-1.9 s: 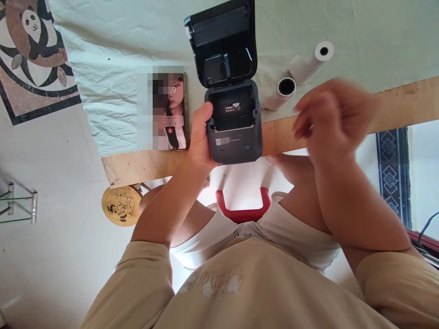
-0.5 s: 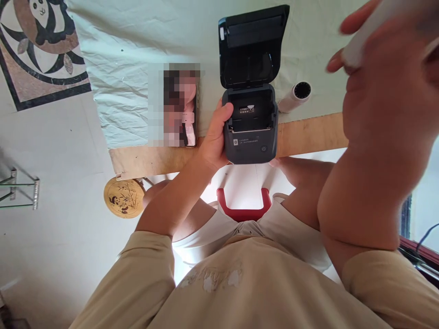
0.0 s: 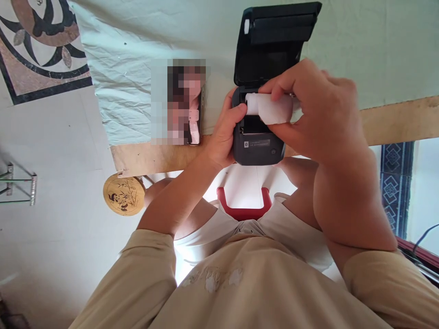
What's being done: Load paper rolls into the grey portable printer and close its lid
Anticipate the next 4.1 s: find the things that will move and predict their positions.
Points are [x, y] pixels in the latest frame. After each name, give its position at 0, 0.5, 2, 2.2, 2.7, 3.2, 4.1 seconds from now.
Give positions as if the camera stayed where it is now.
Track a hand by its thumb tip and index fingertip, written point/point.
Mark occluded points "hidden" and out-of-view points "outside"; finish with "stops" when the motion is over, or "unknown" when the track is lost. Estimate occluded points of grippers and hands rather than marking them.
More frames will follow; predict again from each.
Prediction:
grey portable printer: [259, 123] [263, 120] [271, 113] [270, 108] [268, 109] [262, 115] [269, 113]
white paper roll with narrow core: [269, 107] [271, 112] [273, 122] [271, 120] [269, 134] [255, 148] [264, 143]
left hand: [244, 100]/[249, 92] [241, 95]/[253, 88] [276, 131]/[242, 68] [273, 127]/[245, 67] [275, 128]/[239, 71] [240, 106]/[259, 104] [240, 97]/[265, 97]
right hand: [277, 116]/[269, 104] [288, 111]/[274, 117] [311, 81]/[313, 46] [303, 89]/[302, 70] [287, 111]/[281, 111] [278, 122]/[269, 83] [295, 115]/[282, 85]

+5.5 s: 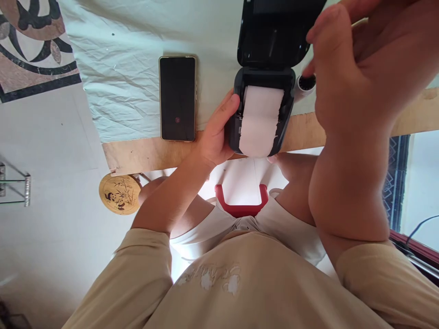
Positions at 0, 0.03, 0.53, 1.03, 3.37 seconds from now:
white paper roll with narrow core: [262, 108] [261, 107] [267, 112] [432, 16] [350, 44]
left hand: [238, 96]/[256, 95] [237, 95]/[255, 95] [248, 102]/[258, 87] [247, 93]/[262, 91] [242, 92]/[256, 83]
right hand: [338, 9]/[324, 29] [336, 10]/[326, 24] [275, 109]/[271, 98] outside/[365, 19] unknown

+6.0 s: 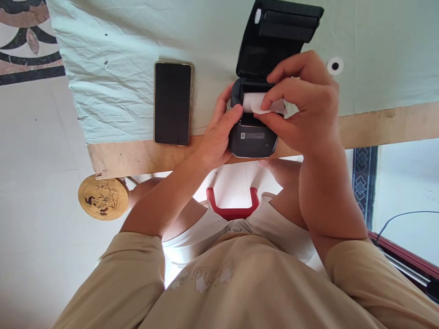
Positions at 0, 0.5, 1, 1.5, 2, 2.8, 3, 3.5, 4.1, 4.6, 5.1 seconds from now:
white paper roll with wide black core: [262, 103] [254, 116] [260, 122] [256, 135] [249, 148] [251, 143] [251, 143] [251, 144] [253, 143] [254, 140] [248, 141]
left hand: [239, 103]/[243, 86] [250, 121]/[245, 87] [254, 126]/[242, 86] [252, 128]/[237, 85] [238, 114]/[245, 106] [243, 111]/[249, 102] [243, 110]/[250, 101] [244, 112]/[246, 105] [232, 102]/[254, 102] [225, 103]/[248, 104] [226, 105]/[239, 102]
right hand: [267, 109]/[262, 113] [254, 141]/[250, 143] [312, 68]/[340, 0] [275, 128]/[271, 99] [262, 128]/[268, 75] [266, 118]/[270, 77] [267, 117]/[271, 78] [267, 120]/[274, 79] [269, 117]/[274, 77] [279, 114]/[272, 75] unknown

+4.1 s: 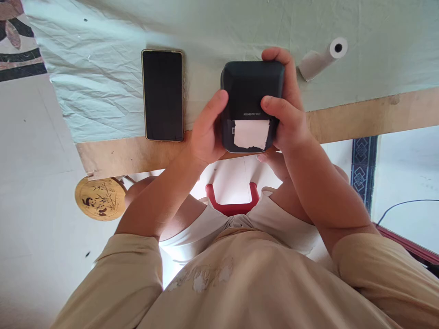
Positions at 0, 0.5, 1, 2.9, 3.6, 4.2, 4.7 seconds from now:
white paper roll with narrow core: [324, 57] [324, 57] [324, 57] [324, 57] [324, 57] [361, 39] [273, 74]
white paper roll with wide black core: [251, 133] [253, 131] [246, 133] [312, 78] [290, 82] stops
left hand: [227, 90]/[251, 88] [220, 92]/[245, 92] [221, 93]/[235, 90] [234, 93]/[246, 94] [233, 95]/[248, 93] [233, 95]/[248, 92] [237, 94]/[247, 92]
right hand: [268, 105]/[273, 59] [279, 100]/[271, 56] unknown

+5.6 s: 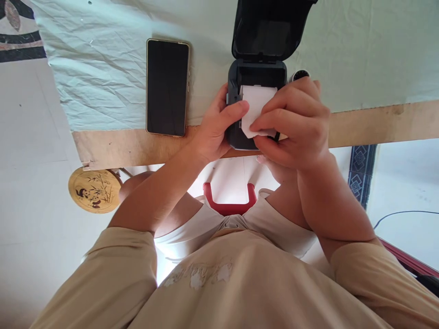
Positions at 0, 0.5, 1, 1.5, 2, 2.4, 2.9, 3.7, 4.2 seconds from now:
white paper roll with narrow core: [259, 103] [262, 114] [260, 114] [259, 132] [250, 146] [252, 144] [253, 141] [255, 138] [254, 137]
left hand: [246, 98]/[251, 88] [259, 128]/[243, 65] [259, 134]/[228, 56] [260, 134]/[228, 59] [245, 98]/[251, 86] [250, 99]/[254, 88] [247, 99]/[254, 86] [226, 87]/[252, 93] [228, 86]/[251, 92]
right hand: [261, 126]/[256, 131] [324, 51]/outside [282, 103]/[288, 76] [284, 115]/[269, 109] [264, 131]/[263, 89] [266, 130]/[262, 98] [269, 122]/[263, 96] [307, 91]/[291, 79] [306, 99]/[297, 73]

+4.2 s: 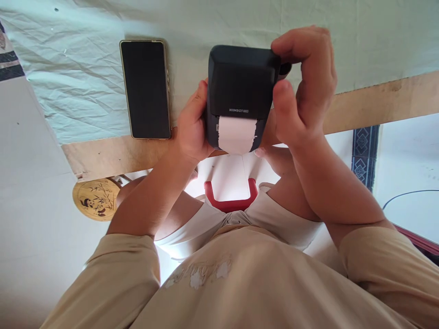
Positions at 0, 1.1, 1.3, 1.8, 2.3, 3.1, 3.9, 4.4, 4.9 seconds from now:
white paper roll with narrow core: [237, 133] [238, 99] [243, 100] [390, 4] [337, 23] [320, 33] stops
white paper roll with wide black core: [278, 69] [278, 69] [278, 69] [278, 69] [278, 69] [274, 70] [291, 51] [244, 90] [236, 103]
left hand: [204, 83]/[227, 87] [209, 77]/[245, 76] [216, 80]/[243, 81] [214, 78]/[238, 81] [218, 79]/[247, 79] [206, 74]/[239, 82] [215, 80]/[233, 82] [225, 89]/[230, 79] [232, 104]/[220, 71]
right hand: [281, 87]/[269, 60] [258, 80]/[247, 69] [254, 102]/[239, 73] outside [281, 68]/[282, 62] [268, 89]/[265, 53] [269, 87]/outside [252, 98]/[250, 100] [254, 116]/[249, 107]

